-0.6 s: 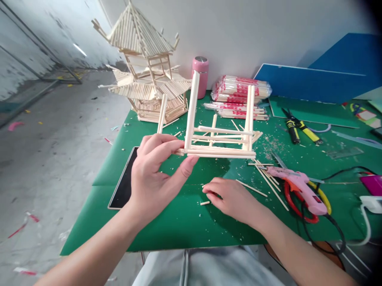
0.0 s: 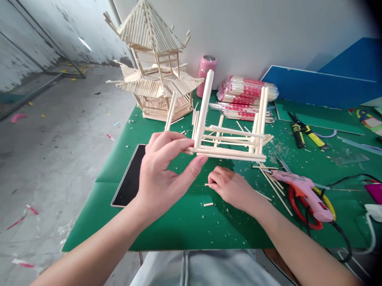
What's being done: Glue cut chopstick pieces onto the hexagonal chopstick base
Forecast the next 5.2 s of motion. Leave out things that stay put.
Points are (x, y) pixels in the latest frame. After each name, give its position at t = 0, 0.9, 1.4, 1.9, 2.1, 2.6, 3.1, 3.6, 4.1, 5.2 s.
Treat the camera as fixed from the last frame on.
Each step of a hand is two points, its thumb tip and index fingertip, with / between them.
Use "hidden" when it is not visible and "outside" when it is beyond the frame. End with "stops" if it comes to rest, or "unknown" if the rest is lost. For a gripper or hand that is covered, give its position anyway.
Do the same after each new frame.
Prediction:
hexagonal chopstick base with posts: (222, 143) (227, 143) (232, 137) (231, 137) (230, 135) (226, 144) (225, 156) (213, 163) (210, 161) (211, 170)
short cut chopstick piece: (207, 185) (291, 163) (274, 146) (277, 142) (277, 139) (295, 145) (282, 146) (212, 160) hidden hidden
left hand: (188, 157)/(186, 149) (185, 154)/(183, 145) (183, 150)/(205, 116) (185, 148)/(209, 117) (185, 147)/(200, 110) (186, 156)/(185, 114) (187, 176)/(178, 130) (187, 201)/(178, 158) (189, 207)/(185, 168) (187, 210)/(193, 187)
right hand: (200, 185)/(201, 188) (271, 167)/(269, 162) (259, 149)/(256, 146) (263, 144)/(260, 140) (263, 143)/(261, 139) (287, 142)/(282, 137) (278, 159)/(268, 156) (217, 172)/(207, 179) (215, 193)/(198, 190) (231, 190)/(213, 191)

